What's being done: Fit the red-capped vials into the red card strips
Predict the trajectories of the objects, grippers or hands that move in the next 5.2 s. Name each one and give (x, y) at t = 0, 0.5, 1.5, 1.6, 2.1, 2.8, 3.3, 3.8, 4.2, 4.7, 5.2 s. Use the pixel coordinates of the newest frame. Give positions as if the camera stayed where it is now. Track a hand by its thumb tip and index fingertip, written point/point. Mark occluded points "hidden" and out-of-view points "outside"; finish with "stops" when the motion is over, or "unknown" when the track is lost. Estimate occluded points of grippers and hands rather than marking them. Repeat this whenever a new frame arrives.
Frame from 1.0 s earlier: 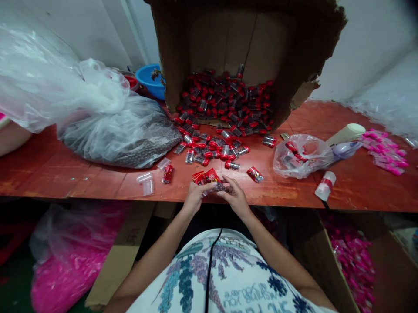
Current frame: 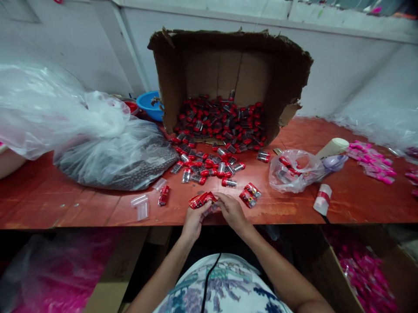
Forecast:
stack of red card sleeves: (202, 200) (198, 201) (193, 198) (193, 199) (196, 202) (196, 200) (193, 201) (196, 202) stops
red-capped vial: (229, 183) (223, 186) (213, 203) (213, 202) (214, 202) (216, 203) stops
left hand: (211, 202)/(208, 196) (204, 198)/(202, 196) (202, 194)/(198, 194) (202, 194)/(199, 194) (206, 198)/(203, 197) (203, 196)/(201, 196) (205, 197)/(201, 197) (209, 202)/(205, 196) stops
right hand: (219, 203)/(211, 194) (226, 190)/(224, 185) (218, 207)/(215, 200) (219, 206)/(215, 199) (218, 208)/(216, 201) (221, 209)/(219, 201) (221, 210)/(218, 203) (223, 209)/(221, 202) (222, 211)/(219, 202) (225, 208)/(223, 199) (223, 208)/(220, 200)

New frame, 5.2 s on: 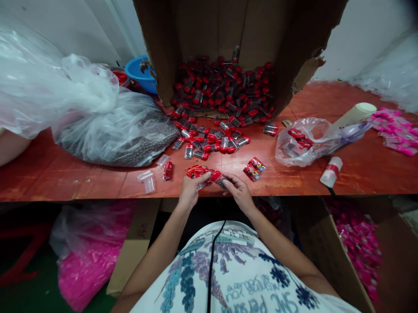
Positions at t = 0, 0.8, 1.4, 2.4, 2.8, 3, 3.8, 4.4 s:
red-capped vial: (219, 179) (220, 177) (222, 182) (219, 199) (223, 200) (221, 199) stops
left hand: (211, 174)/(207, 170) (213, 179)/(210, 170) (211, 175)/(209, 170) (216, 179)/(210, 179) (215, 179)/(208, 178) (217, 179)/(212, 176) stops
right hand: (225, 182)/(222, 174) (227, 181)/(223, 172) (229, 182)/(224, 179) (216, 191)/(215, 186) (220, 192)/(220, 191) (219, 191)/(217, 182) (220, 190)/(221, 189) (221, 188)/(221, 189)

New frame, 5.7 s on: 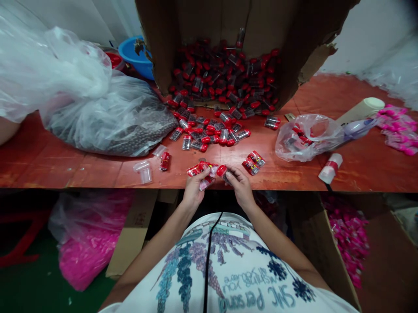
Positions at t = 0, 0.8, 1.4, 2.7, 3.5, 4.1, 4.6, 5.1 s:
stack of red card sleeves: (200, 170) (201, 168) (204, 166) (209, 169) (197, 165) (201, 166) stops
red-capped vial: (223, 173) (221, 173) (224, 175) (243, 165) stops
red-capped vial: hidden hidden hidden hidden (237, 137) (221, 172) stops
left hand: (211, 169)/(207, 167) (213, 169)/(209, 165) (216, 172)/(211, 168) (220, 170)/(216, 168) (205, 164)/(201, 162) (208, 159)/(205, 160) (215, 167)/(209, 164) (216, 168)/(208, 165)
right hand: (227, 174)/(225, 166) (224, 177)/(224, 168) (221, 180)/(224, 171) (227, 175)/(226, 169) (237, 140)/(235, 134) (228, 178)/(225, 169) stops

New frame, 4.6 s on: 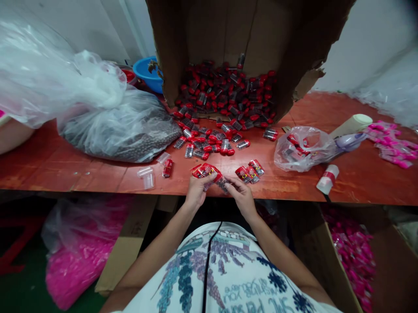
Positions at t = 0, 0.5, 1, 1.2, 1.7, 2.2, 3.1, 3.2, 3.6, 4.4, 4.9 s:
stack of red card sleeves: (204, 171) (203, 170) (203, 169) (203, 168) (205, 170) (206, 171) (209, 171) (208, 171) (209, 170) (216, 177) (216, 178)
red-capped vial: (221, 181) (221, 179) (221, 178) (222, 178) (223, 178) (223, 180) (226, 179) (224, 180) (225, 180) (230, 179) (243, 169)
left hand: (216, 174)/(211, 171) (218, 174)/(210, 171) (217, 174)/(211, 170) (216, 172)/(209, 169) (219, 174)/(212, 170) (220, 176)/(215, 172) (223, 177)/(220, 173) (222, 175)/(219, 173) (222, 178)/(218, 172) (228, 181)/(225, 177) (225, 176)/(221, 172)
right hand: (227, 185)/(224, 177) (228, 187)/(223, 176) (227, 185)/(223, 175) (230, 183)/(225, 174) (231, 182)/(226, 173) (229, 183)/(226, 174) (230, 183)/(227, 175) (229, 185)/(226, 175) (230, 181)/(227, 175) (228, 183)/(228, 175) (238, 178)/(237, 171)

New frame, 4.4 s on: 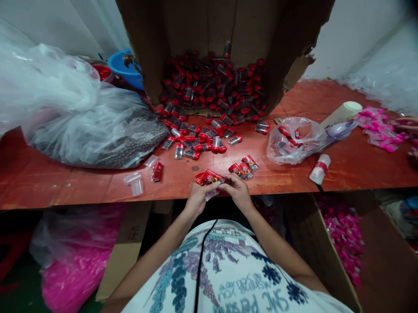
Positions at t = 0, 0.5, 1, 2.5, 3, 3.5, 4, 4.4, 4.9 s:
stack of red card sleeves: (207, 179) (207, 180) (193, 175) (191, 174) (197, 173) (200, 173) (196, 174) (195, 174) (199, 177)
red-capped vial: (221, 181) (235, 168) hidden hidden hidden hidden (235, 170) stops
red-capped vial: (216, 144) (216, 144) (216, 144) (213, 180) (216, 182) (218, 184) (218, 180) (218, 180) (217, 183)
left hand: (219, 183)/(216, 178) (216, 177)/(213, 173) (201, 170)/(197, 169) (203, 171)/(199, 169) (211, 176)/(205, 170) (214, 178)/(209, 173) (208, 173)/(204, 171) stops
right hand: (220, 185)/(219, 175) (230, 178)/(229, 170) (214, 163)/(205, 159) (217, 173)/(218, 171) (218, 177)/(219, 174) (218, 180)/(219, 172) (216, 185)/(216, 174) (217, 187)/(216, 174) (218, 187)/(215, 177)

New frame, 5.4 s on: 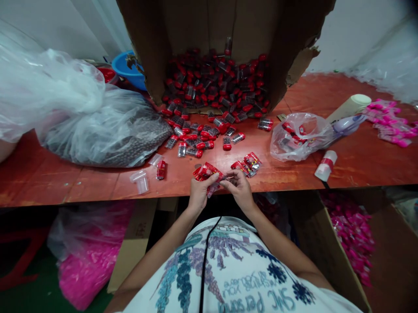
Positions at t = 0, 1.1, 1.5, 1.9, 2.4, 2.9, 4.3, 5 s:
stack of red card sleeves: (205, 173) (204, 174) (208, 174) (215, 180) (215, 181) (199, 178) stops
red-capped vial: (224, 180) (223, 181) (224, 180) (225, 180) (234, 167) stops
red-capped vial: (227, 144) (227, 144) (227, 144) (227, 144) (227, 144) (227, 144) (215, 170) (218, 170)
left hand: (219, 175)/(215, 174) (218, 180)/(210, 166) (222, 181)/(218, 175) (224, 181)/(222, 177) (218, 176)/(219, 171) (205, 171)/(203, 168) (200, 167)/(199, 167) (201, 167)/(201, 168)
right hand: (222, 182)/(227, 175) (221, 185)/(220, 176) (223, 185)/(224, 169) (224, 182)/(223, 176) (230, 175)/(229, 167) (212, 168)/(207, 159) (220, 170)/(217, 164) (224, 171)/(220, 165)

